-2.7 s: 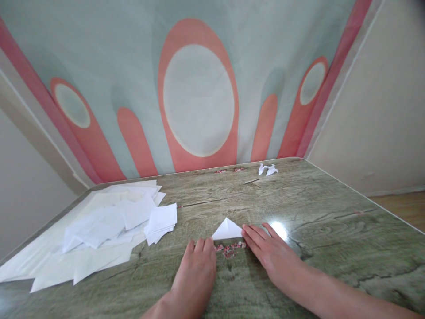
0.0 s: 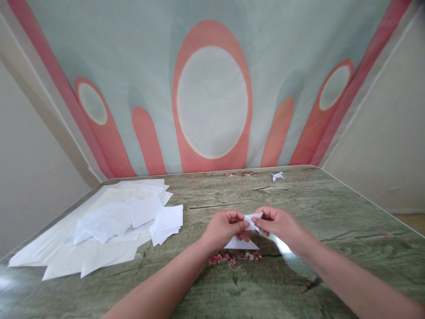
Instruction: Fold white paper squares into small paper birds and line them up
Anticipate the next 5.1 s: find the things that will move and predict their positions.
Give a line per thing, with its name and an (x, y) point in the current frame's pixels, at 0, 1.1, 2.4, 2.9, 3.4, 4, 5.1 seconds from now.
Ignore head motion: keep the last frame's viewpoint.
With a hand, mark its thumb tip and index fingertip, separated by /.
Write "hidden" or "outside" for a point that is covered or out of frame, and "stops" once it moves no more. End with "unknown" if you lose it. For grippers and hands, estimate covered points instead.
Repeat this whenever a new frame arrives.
white paper bird with broad wing: (252, 222) (252, 228) (255, 221) (292, 178) (286, 180) stops
small white paper bird: (278, 176) (278, 176) (278, 176) (278, 176) (276, 174) (272, 173) (270, 172)
left hand: (254, 222)/(250, 227) (253, 227)/(248, 229) (254, 229)/(252, 214) (236, 222)/(247, 222) (236, 226)/(249, 228) (238, 228)/(251, 232) (238, 230)/(251, 233)
right hand: (252, 218)/(252, 222) (250, 221)/(249, 227) (258, 214)/(256, 215) (293, 175)/(294, 172) (278, 171)/(279, 170) (272, 174)/(272, 170) (269, 175)/(269, 170)

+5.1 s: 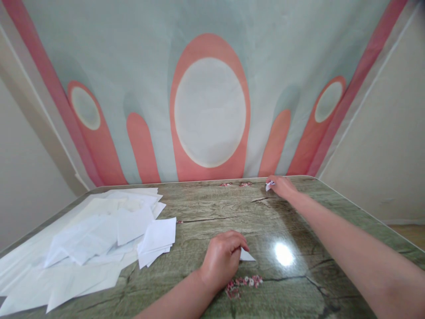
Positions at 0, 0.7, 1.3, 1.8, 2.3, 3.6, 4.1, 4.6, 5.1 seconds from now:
left hand: (236, 250)/(251, 255) (238, 251)/(251, 256) (238, 250)/(252, 256) (239, 250)/(253, 256) (238, 245)/(252, 248) (228, 277)/(239, 268) stops

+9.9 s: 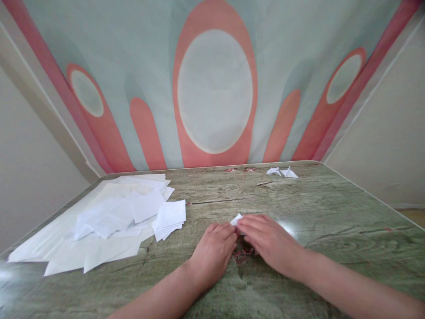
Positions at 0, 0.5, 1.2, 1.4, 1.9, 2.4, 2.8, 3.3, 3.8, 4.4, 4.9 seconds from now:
creased white paper square: (237, 220) (239, 224) (252, 218) (249, 211) (249, 214) (249, 220) (249, 222) (247, 226) (242, 219) (240, 229) (241, 224)
left hand: (235, 244)/(242, 236) (226, 248)/(229, 232) (237, 224)/(239, 224) (234, 219)/(235, 218) (238, 218)/(234, 224) (241, 223)/(239, 227) (247, 229)/(242, 230) (242, 231)/(240, 233) (233, 220)/(238, 208) (235, 225)/(237, 210) (236, 220)/(235, 209)
right hand: (249, 237)/(236, 229) (263, 256)/(251, 236) (253, 231)/(251, 214) (256, 220)/(256, 224) (256, 222)/(257, 227) (254, 230)/(259, 234) (253, 230)/(262, 236) (255, 229)/(250, 222) (260, 225)/(255, 226) (252, 239)/(246, 228) (260, 229)/(250, 228)

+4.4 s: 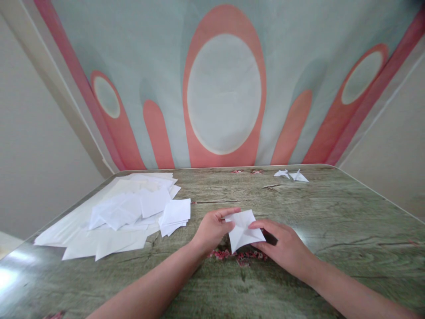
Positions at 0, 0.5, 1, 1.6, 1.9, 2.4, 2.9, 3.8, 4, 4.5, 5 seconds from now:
creased white paper square: (244, 229) (245, 225) (250, 219) (252, 226) (247, 215) (251, 216) (253, 212) (257, 216) (260, 221) (254, 231) (253, 228)
left hand: (238, 226)/(241, 211) (240, 220)/(239, 209) (243, 228)/(244, 218) (243, 228)/(243, 229) (241, 220)/(239, 223) (247, 220)/(239, 224) (245, 219)/(238, 221) (241, 221)/(237, 198) (246, 230)/(252, 217) (236, 227)/(247, 227) (238, 227)/(250, 227)
right hand: (255, 241)/(250, 229) (264, 231)/(254, 229) (263, 222)/(261, 220) (262, 230)/(255, 231) (256, 232)/(252, 222) (261, 222)/(262, 229) (264, 221)/(262, 219) (268, 226)/(259, 224) (269, 233)/(254, 229) (266, 231)/(257, 230) (265, 233)/(256, 229)

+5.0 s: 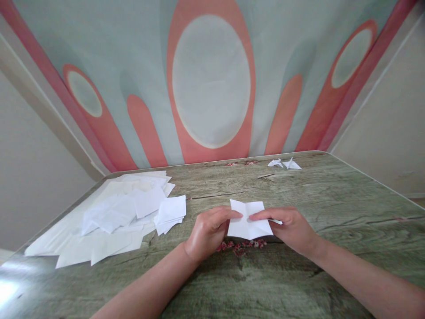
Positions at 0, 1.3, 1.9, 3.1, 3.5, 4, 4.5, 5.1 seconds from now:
creased white paper square: (247, 220) (247, 215) (245, 208) (245, 209) (245, 208) (248, 213) (248, 213) (239, 206)
left hand: (231, 221)/(244, 219) (238, 226)/(242, 227) (242, 213)/(231, 219) (243, 213)/(229, 218) (244, 214)/(230, 204) (248, 219)/(241, 209) (252, 222)/(252, 220) (241, 213)/(240, 212)
right hand: (259, 224)/(249, 221) (259, 227)/(252, 224) (256, 214)/(258, 220) (254, 211)/(261, 218) (256, 210)/(260, 212) (248, 220)/(246, 218) (251, 218)/(250, 221) (253, 212)/(255, 218)

